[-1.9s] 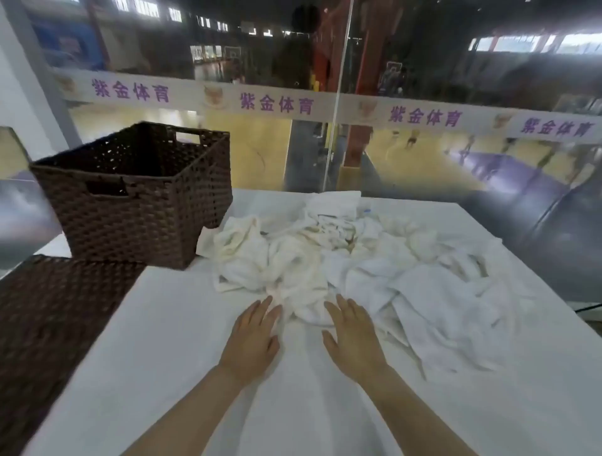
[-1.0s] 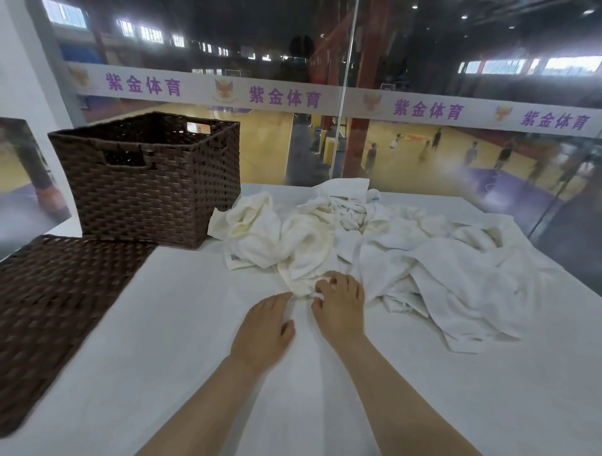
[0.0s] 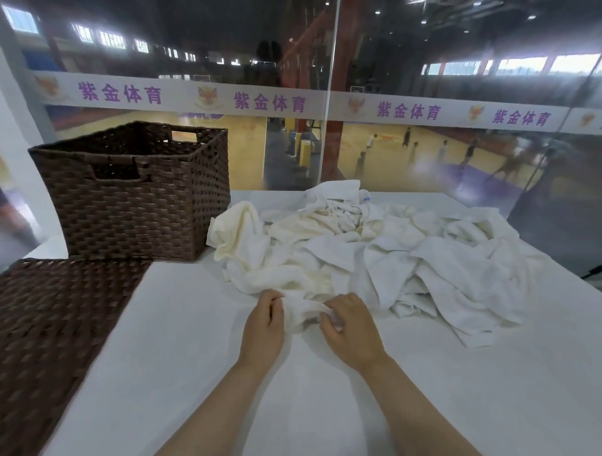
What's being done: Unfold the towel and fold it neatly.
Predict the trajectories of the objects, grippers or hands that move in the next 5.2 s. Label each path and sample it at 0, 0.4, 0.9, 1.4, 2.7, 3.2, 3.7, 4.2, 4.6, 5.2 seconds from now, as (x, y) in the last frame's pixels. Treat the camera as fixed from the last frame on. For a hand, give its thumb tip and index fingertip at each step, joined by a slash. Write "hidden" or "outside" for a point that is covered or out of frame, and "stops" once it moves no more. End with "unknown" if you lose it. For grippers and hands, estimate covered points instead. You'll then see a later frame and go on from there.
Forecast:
cream towel: (268, 266) (259, 287) (284, 303) (338, 301) (325, 311) (286, 312) (292, 307) (293, 311) (289, 309) (288, 311)
left hand: (276, 300)/(284, 307) (286, 321)/(275, 295) (251, 315)/(249, 283) (285, 297)/(285, 287) (237, 319)/(238, 332) (265, 315)/(271, 311) (273, 350)/(269, 350) (279, 358)/(273, 365) (276, 352)/(277, 365) (276, 363)/(271, 371)
right hand: (324, 314)/(324, 313) (307, 334)/(304, 332) (345, 296)/(337, 288) (443, 256)/(425, 253) (402, 247)/(400, 268) (307, 280)/(326, 258) (286, 348)/(289, 355) (290, 351)/(291, 352) (278, 358)/(284, 365) (285, 350)/(293, 362)

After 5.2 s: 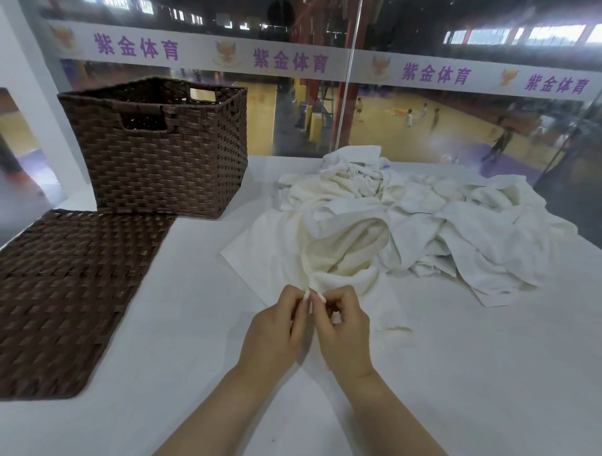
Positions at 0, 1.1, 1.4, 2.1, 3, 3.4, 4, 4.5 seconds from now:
cream towel: (318, 259) (326, 273) (333, 253) (310, 174) (317, 169) (306, 182) (286, 224) (262, 226)
left hand: (308, 304)/(302, 311) (296, 282)/(291, 290) (280, 207)/(291, 204) outside outside outside (321, 15)/(323, 38) (228, 17)/(240, 39)
right hand: (314, 295)/(322, 305) (368, 206)/(374, 212) (411, 158)/(401, 157) (482, 75)/(472, 95) outside outside (337, 42)/(353, 13) (337, 268)/(339, 267)

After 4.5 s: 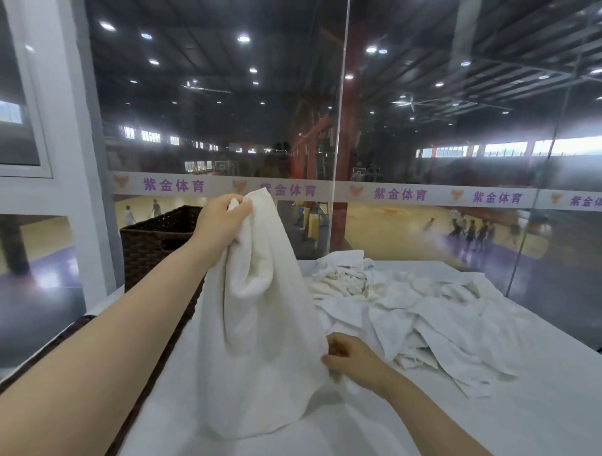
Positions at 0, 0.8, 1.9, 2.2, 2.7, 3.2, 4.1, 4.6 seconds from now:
cream towel: (263, 324) (265, 305) (264, 318) (270, 301) (270, 290) (286, 349) (268, 388) (264, 397)
left hand: (248, 199)/(253, 207) (200, 195)/(202, 197) (272, 205)/(272, 210) (188, 189)/(195, 192) (159, 181)/(168, 193) (182, 203)/(189, 207) (182, 361)/(182, 369) (174, 392)/(178, 399)
right hand: (324, 360)/(326, 359) (370, 332)/(373, 332) (305, 203)/(302, 205) (360, 193)/(354, 195) (368, 197)/(362, 205) (368, 211)/(363, 213) (352, 362)/(350, 368) (358, 425)/(364, 431)

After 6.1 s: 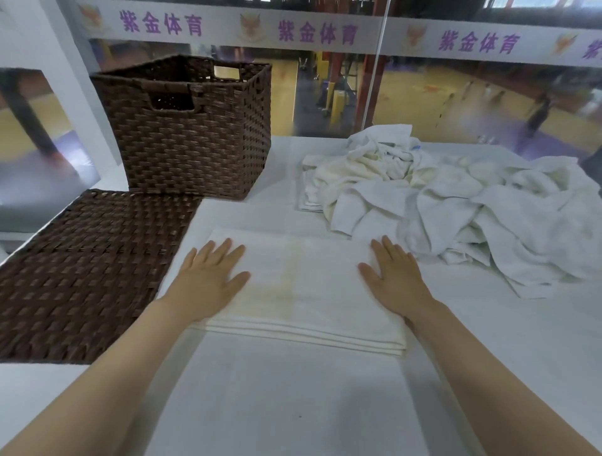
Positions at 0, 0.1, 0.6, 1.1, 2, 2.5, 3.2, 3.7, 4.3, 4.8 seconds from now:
cream towel: (301, 290) (308, 289) (288, 286) (291, 286) (241, 287) (250, 291) (265, 295) (257, 295) (238, 212) (225, 284)
left hand: (245, 273)/(242, 245) (252, 271)/(252, 246) (413, 365)/(411, 331) (388, 368)/(399, 351) (190, 303)/(192, 298) (188, 300)/(187, 289) (257, 267)/(261, 247) (235, 236)/(244, 231) (208, 194)/(205, 175) (176, 340)/(204, 303)
right hand: (364, 264)/(374, 240) (375, 256)/(382, 235) (387, 250)/(405, 268) (387, 248)/(404, 260) (215, 215)/(215, 217) (226, 220)/(221, 221) (265, 276)/(266, 251) (279, 244)/(294, 239) (260, 190)/(262, 165) (277, 329)/(248, 313)

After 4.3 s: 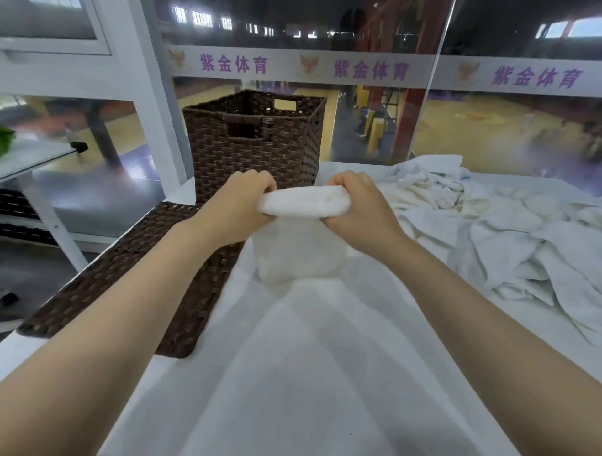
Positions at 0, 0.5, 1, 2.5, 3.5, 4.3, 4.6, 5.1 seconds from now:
cream towel: (301, 230) (281, 296) (268, 318) (256, 311) stops
white towel: (443, 245) (443, 245) (443, 245) (443, 245) (447, 293) (431, 293) (440, 293) (419, 294)
left hand: (276, 212)/(275, 195) (235, 343)/(263, 311) (272, 291)/(273, 272) (399, 320)/(387, 291) (379, 300)/(386, 277) (337, 268)/(348, 253) (350, 281)/(351, 257) (442, 342)/(422, 268)
right hand: (324, 212)/(328, 189) (329, 344)/(303, 325) (276, 320)/(275, 289) (415, 290)/(433, 267) (461, 329)/(457, 323) (544, 291)/(541, 265) (575, 271)/(569, 260) (446, 274)/(448, 263)

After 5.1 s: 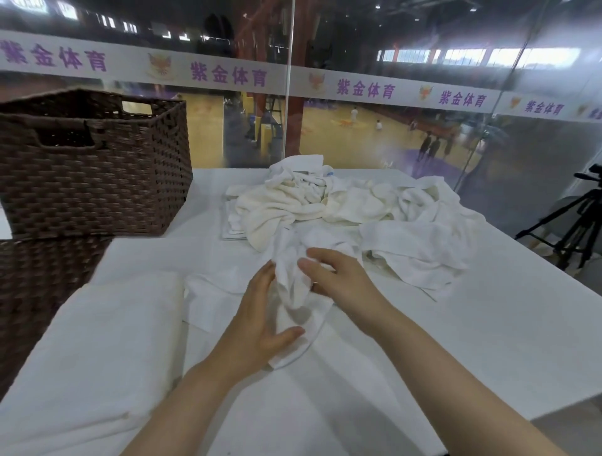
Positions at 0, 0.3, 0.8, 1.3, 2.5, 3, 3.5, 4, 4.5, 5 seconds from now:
white towel: (287, 287) (282, 288) (285, 298) (279, 290) (290, 272) (278, 270) (277, 269) (270, 289) (274, 262) (301, 239)
left hand: (305, 327)/(279, 262) (285, 301)/(250, 255) (285, 281)/(276, 275) (239, 237)/(225, 248) (332, 286)/(331, 259) (340, 278)/(335, 267) (336, 284)/(344, 280) (336, 297)/(336, 287) (329, 293)/(320, 297) (250, 217)/(254, 213)
right hand: (298, 263)/(304, 253) (309, 281)/(292, 256) (321, 251)/(311, 239) (345, 236)/(342, 240) (377, 279)/(372, 273) (343, 266)/(349, 255) (359, 286)/(353, 277) (279, 232)/(262, 222) (272, 199)/(280, 201) (395, 140)/(388, 134)

